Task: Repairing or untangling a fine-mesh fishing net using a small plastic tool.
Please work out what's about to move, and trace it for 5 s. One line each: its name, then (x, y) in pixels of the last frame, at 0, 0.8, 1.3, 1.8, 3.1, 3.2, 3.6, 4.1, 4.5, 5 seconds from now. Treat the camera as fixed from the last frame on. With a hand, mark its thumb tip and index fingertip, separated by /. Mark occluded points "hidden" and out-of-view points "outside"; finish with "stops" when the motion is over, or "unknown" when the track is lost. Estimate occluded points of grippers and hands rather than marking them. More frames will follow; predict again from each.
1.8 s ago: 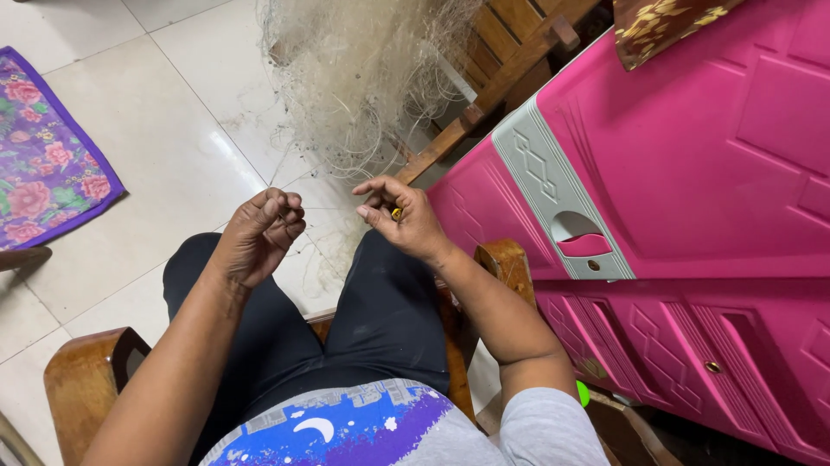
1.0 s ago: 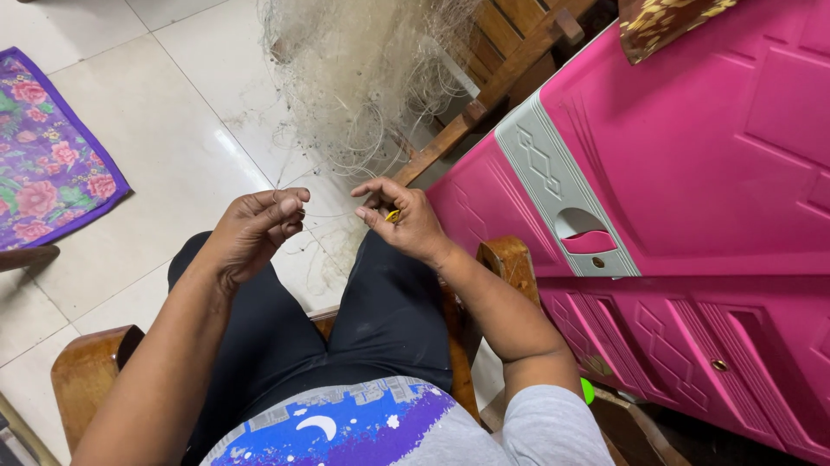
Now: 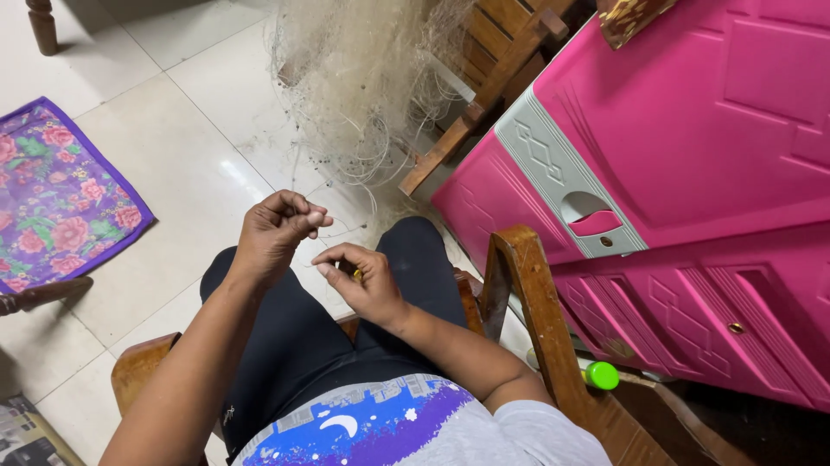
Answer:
yellow plastic netting needle: (357, 274) (324, 217) (375, 207) (311, 189) (316, 193) (306, 200) (305, 210) (316, 225) (321, 227) (392, 258)
translucent fine-mesh fishing net: (363, 85) (351, 98) (356, 94) (363, 88) (358, 83) (358, 84) (359, 85) (357, 88) (345, 80) (334, 89)
left hand: (319, 216)/(307, 212) (300, 214)/(286, 211) (285, 213)/(270, 211) (287, 224)/(270, 220) (300, 231)/(283, 227) (301, 231)/(284, 228) (291, 226)/(274, 223) (299, 229)/(281, 225) (304, 232)/(289, 228) (284, 219)/(269, 216)
right hand: (320, 267)/(315, 262) (324, 227)/(330, 204) (378, 201)/(385, 195) (312, 196)/(309, 189) (305, 196)/(303, 187) (307, 197)/(302, 197) (310, 206)/(302, 206) (314, 222)/(332, 218) (319, 229)/(315, 225) (403, 235)/(389, 228)

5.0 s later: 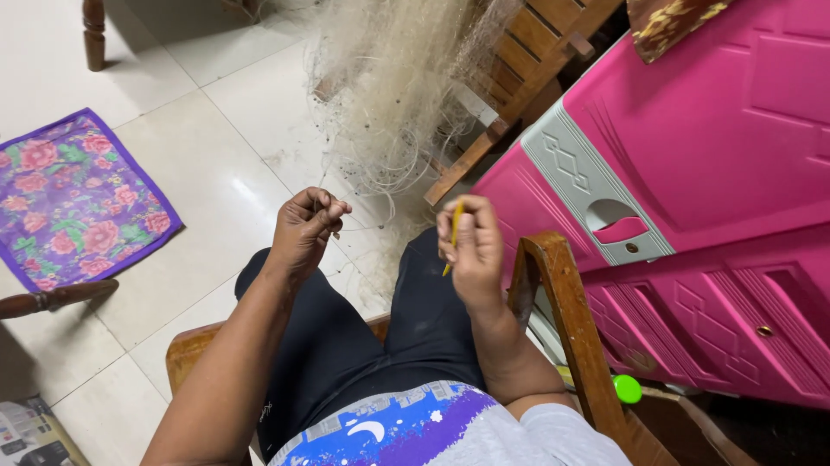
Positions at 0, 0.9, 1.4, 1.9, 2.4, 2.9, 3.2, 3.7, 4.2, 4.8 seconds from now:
yellow plastic netting needle: (454, 236) (524, 223) (449, 235) (370, 273) (361, 223) (360, 228) (357, 226) (360, 226) (399, 296) (401, 288)
translucent fine-mesh fishing net: (396, 88) (399, 103) (405, 101) (406, 106) stops
left hand: (341, 207)/(327, 204) (341, 206)/(330, 200) (322, 204)/(310, 197) (350, 233)/(339, 221) (343, 224)/(335, 215) (346, 223)/(338, 216) (346, 219)/(339, 213) (346, 218)/(341, 211) (343, 210)/(333, 208) (341, 211)/(328, 208)
right hand: (466, 214)/(451, 208) (538, 222)/(523, 219) (443, 246)/(427, 226) (376, 272)/(342, 259) (362, 222)/(360, 217) (364, 219)/(364, 220) (359, 227)/(374, 220) (360, 226)/(375, 222) (398, 296)/(396, 296) (375, 290)/(357, 275)

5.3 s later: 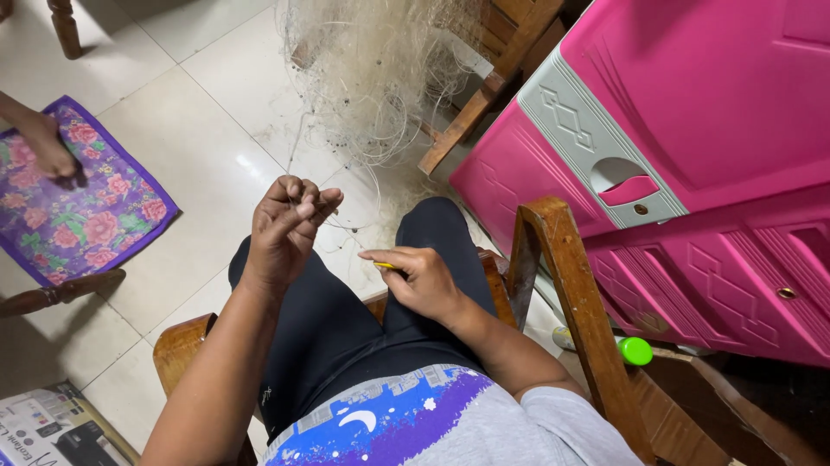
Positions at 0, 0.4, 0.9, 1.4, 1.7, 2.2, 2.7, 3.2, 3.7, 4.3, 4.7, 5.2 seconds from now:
yellow plastic netting needle: (385, 265) (419, 262) (422, 190) (411, 177) (397, 179) (363, 222) (425, 230) (454, 248) (386, 271) (361, 199) (363, 202) (364, 207)
translucent fine-mesh fishing net: (373, 73) (376, 73) (382, 64) (391, 64) (387, 63) stops
left hand: (310, 205)/(295, 196) (353, 208)/(331, 205) (318, 179)/(313, 187) (333, 173)/(328, 182) (333, 178)/(331, 183) (353, 180)/(346, 187) (338, 175)/(342, 182) (337, 176)/(339, 181) (369, 226)/(360, 198) (342, 206)/(340, 195) (346, 205)/(345, 195) (352, 200)/(349, 194)
right hand: (382, 268)/(362, 256) (384, 252)/(366, 247) (391, 185)/(373, 186) (366, 176)/(367, 161) (363, 184)/(368, 167) (355, 238)/(357, 243) (399, 235)/(396, 210) (419, 252)/(413, 250) (376, 279)/(355, 255) (364, 198)/(361, 195) (368, 196)/(364, 198) (366, 203)/(369, 201)

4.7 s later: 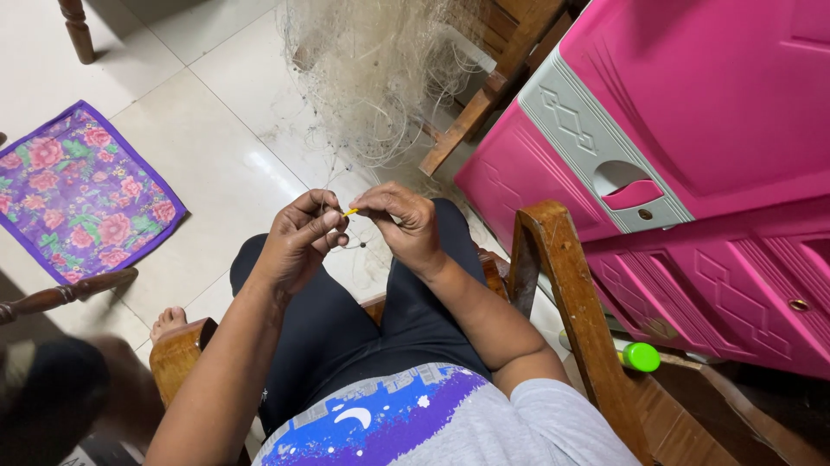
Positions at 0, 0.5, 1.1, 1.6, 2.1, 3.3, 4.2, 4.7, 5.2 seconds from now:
yellow plastic netting needle: (351, 212) (352, 218) (336, 246) (371, 246) (429, 243) (366, 240) (378, 217) (432, 192) (330, 197)
translucent fine-mesh fishing net: (371, 75) (373, 76) (359, 69) (356, 73) (348, 79) (370, 79) (371, 78) (374, 74) (381, 72)
left hand: (337, 214)/(337, 204) (343, 209)/(341, 203) (338, 206)/(334, 200) (297, 189)/(294, 184) (307, 196)/(304, 186) (327, 209)/(308, 202) (302, 198)/(281, 202) (290, 203)/(268, 205) (312, 227)/(288, 227)
right hand: (357, 207)/(353, 209) (354, 214)/(356, 211) (329, 266)/(325, 271) (347, 254)/(340, 229) (392, 229)/(391, 223) (368, 243)/(368, 200) (406, 216)/(407, 204) (432, 195)/(424, 189) (324, 199)/(325, 188)

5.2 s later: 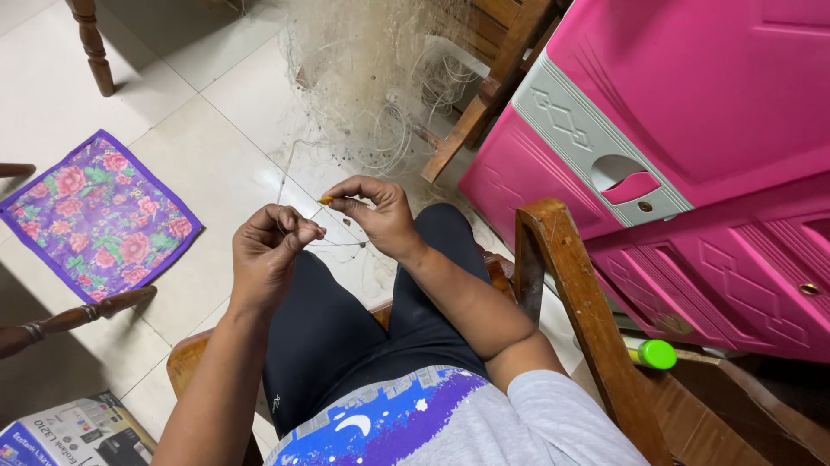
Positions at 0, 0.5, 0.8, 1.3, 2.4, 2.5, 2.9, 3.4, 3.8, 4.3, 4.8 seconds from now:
yellow plastic netting needle: (328, 199) (340, 242) (404, 261) (391, 244) (333, 234) (334, 234) (323, 257) (358, 261) (388, 250) (395, 259) (372, 222)
translucent fine-mesh fishing net: (371, 80) (363, 81) (361, 85) (359, 89) stops
left hand: (313, 229)/(291, 230) (331, 231)/(311, 231) (317, 229)/(297, 230) (305, 231)/(285, 228) (315, 243)/(303, 228) (314, 240)/(302, 227) (332, 235)/(320, 229) (323, 228)/(308, 223) (310, 226)/(295, 222) (335, 237)/(313, 231) (307, 217)/(301, 219)
right hand: (323, 201)/(324, 191) (338, 241)/(344, 227) (409, 281)/(417, 276) (380, 253)/(368, 233) (334, 234)/(331, 229) (335, 234)/(330, 231) (327, 255)/(328, 241) (358, 267)/(351, 253) (383, 250)/(370, 245) (370, 262)/(363, 263) (376, 230)/(349, 196)

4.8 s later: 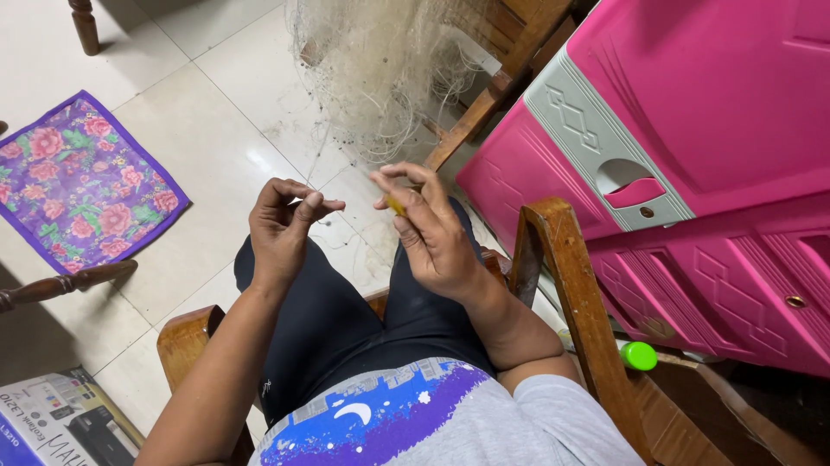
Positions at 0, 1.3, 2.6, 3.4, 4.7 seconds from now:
yellow plastic netting needle: (396, 205) (323, 216) (365, 255) (348, 215) (333, 198)
left hand: (317, 196)/(310, 197) (333, 197)/(332, 200) (356, 242)/(346, 218) (328, 214)/(320, 205) (315, 204)/(313, 198)
right hand: (399, 213)/(373, 176) (332, 216)/(326, 205) (356, 265)/(343, 253) (355, 220)/(355, 207) (342, 193)/(338, 193)

